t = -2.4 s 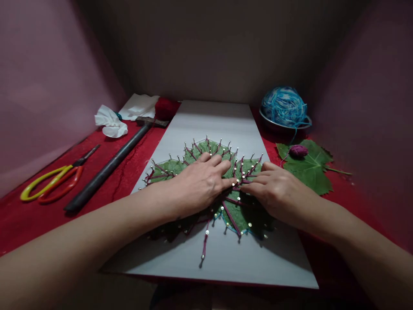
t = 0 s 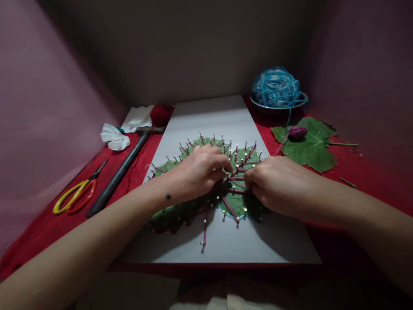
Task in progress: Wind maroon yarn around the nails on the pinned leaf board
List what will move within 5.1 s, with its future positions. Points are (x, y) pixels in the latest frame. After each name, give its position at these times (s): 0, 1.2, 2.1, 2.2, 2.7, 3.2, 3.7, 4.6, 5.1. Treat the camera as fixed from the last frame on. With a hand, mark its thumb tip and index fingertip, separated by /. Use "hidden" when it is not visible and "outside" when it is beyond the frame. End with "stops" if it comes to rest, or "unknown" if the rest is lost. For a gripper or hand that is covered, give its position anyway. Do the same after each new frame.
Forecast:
maroon yarn strand: (240, 176) (221, 185) (224, 184) (226, 183) (227, 181) (225, 182) (224, 183) (228, 189) (223, 179)
left hand: (224, 171)/(230, 175) (216, 189)/(215, 194) (214, 178)/(216, 184) (212, 177)/(216, 182) (211, 184)/(211, 190) (211, 184)/(212, 189) (212, 182)/(210, 190) (223, 198)/(224, 196) (209, 189)/(208, 198)
right hand: (259, 184)/(257, 193) (230, 182)/(229, 190) (244, 185)/(239, 195) (245, 184)/(237, 194) (246, 183)/(240, 192) (248, 182)/(235, 189) (245, 182)/(231, 191) (236, 191)/(230, 199) (235, 169)/(233, 176)

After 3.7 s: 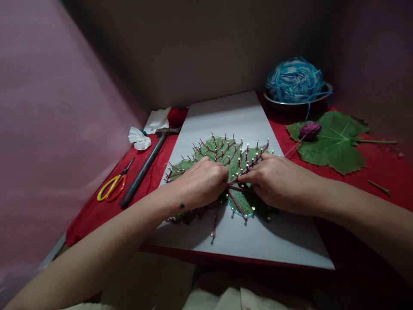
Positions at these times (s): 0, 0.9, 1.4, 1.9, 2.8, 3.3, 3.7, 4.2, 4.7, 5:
maroon yarn strand: (234, 181) (237, 187) (232, 177) (269, 141) (218, 178) (221, 183) (227, 169) (228, 174) (215, 176) (221, 179)
left hand: (222, 180)/(220, 188) (231, 195)/(233, 194) (218, 187)/(217, 195) (218, 185)/(213, 191) (217, 187)/(214, 193) (210, 183)/(212, 190) (217, 180)/(222, 186) (217, 177)/(221, 180) (183, 183)/(187, 185) (205, 198)/(215, 192)
right hand: (254, 181)/(240, 189) (243, 189)/(238, 197) (244, 168)/(242, 175) unknown

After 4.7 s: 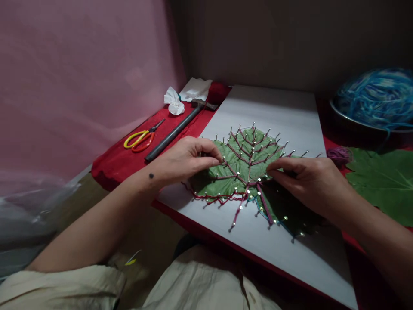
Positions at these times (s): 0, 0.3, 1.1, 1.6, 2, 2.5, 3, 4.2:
maroon yarn strand: (253, 168) (256, 174) (260, 177) (260, 186) (279, 166) (295, 131) (285, 147) (238, 175)
left hand: (220, 162)/(223, 166) (238, 186)/(245, 183) (245, 193)/(246, 185) (260, 191)/(252, 196) (247, 183)/(247, 189) (246, 172)/(246, 180) (247, 175)/(244, 180) (230, 183)/(229, 189)
right hand: (272, 171)/(267, 175) (269, 168)/(265, 172) (275, 173)/(271, 177) (269, 185)/(267, 194) (301, 152)/(297, 156) (340, 101)/(328, 87) unknown

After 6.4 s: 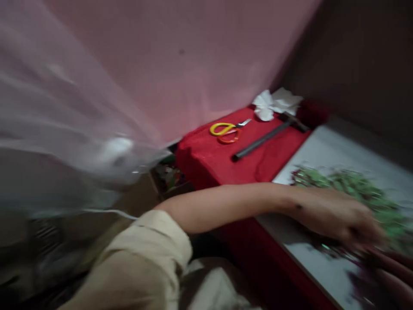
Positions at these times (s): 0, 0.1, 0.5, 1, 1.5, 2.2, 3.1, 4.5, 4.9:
maroon yarn strand: (365, 250) (359, 243) (373, 242) (384, 244) (376, 225) (378, 219) (404, 264) outside outside
left hand: (357, 249)/(344, 259) (354, 243)/(340, 245) (356, 241)/(343, 238) (365, 237)/(356, 243) (357, 228)/(350, 233) (339, 199)/(335, 208) (373, 231)/(358, 229) (352, 220)/(348, 229) (364, 234)/(346, 235)

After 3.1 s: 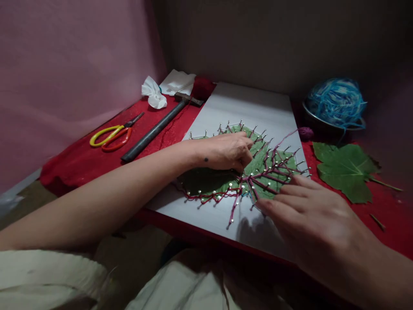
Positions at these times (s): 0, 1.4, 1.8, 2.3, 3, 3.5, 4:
maroon yarn strand: (250, 185) (256, 190) (253, 197) (242, 159) (225, 167) (232, 165) (232, 169)
left hand: (244, 169)/(234, 173) (231, 168)/(232, 176) (233, 177)/(228, 183) (220, 162)/(222, 168) (214, 162)/(212, 171) (211, 163)/(212, 172) (210, 163)/(213, 172)
right hand: (274, 210)/(263, 217) (295, 224)/(275, 219) (289, 229)/(274, 243) (260, 155)/(257, 162) (238, 172)/(233, 176) (247, 169)/(244, 174) (247, 176)/(246, 182)

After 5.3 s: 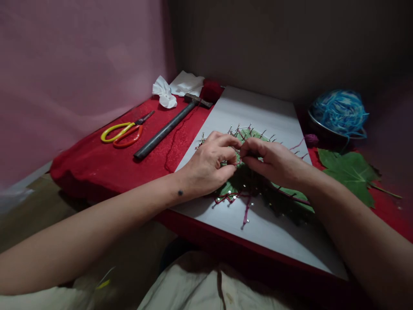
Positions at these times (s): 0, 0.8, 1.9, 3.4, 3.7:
maroon yarn strand: (239, 152) (232, 168) (244, 174) (224, 154) (212, 153)
left hand: (231, 164)/(235, 171) (215, 168)/(221, 176) (232, 176)/(227, 186) (216, 174)/(220, 184) (205, 177)/(213, 186)
right hand: (246, 160)/(243, 160) (244, 168)/(240, 176) (261, 170)/(254, 179) (231, 147)/(225, 152) (220, 151)/(214, 155)

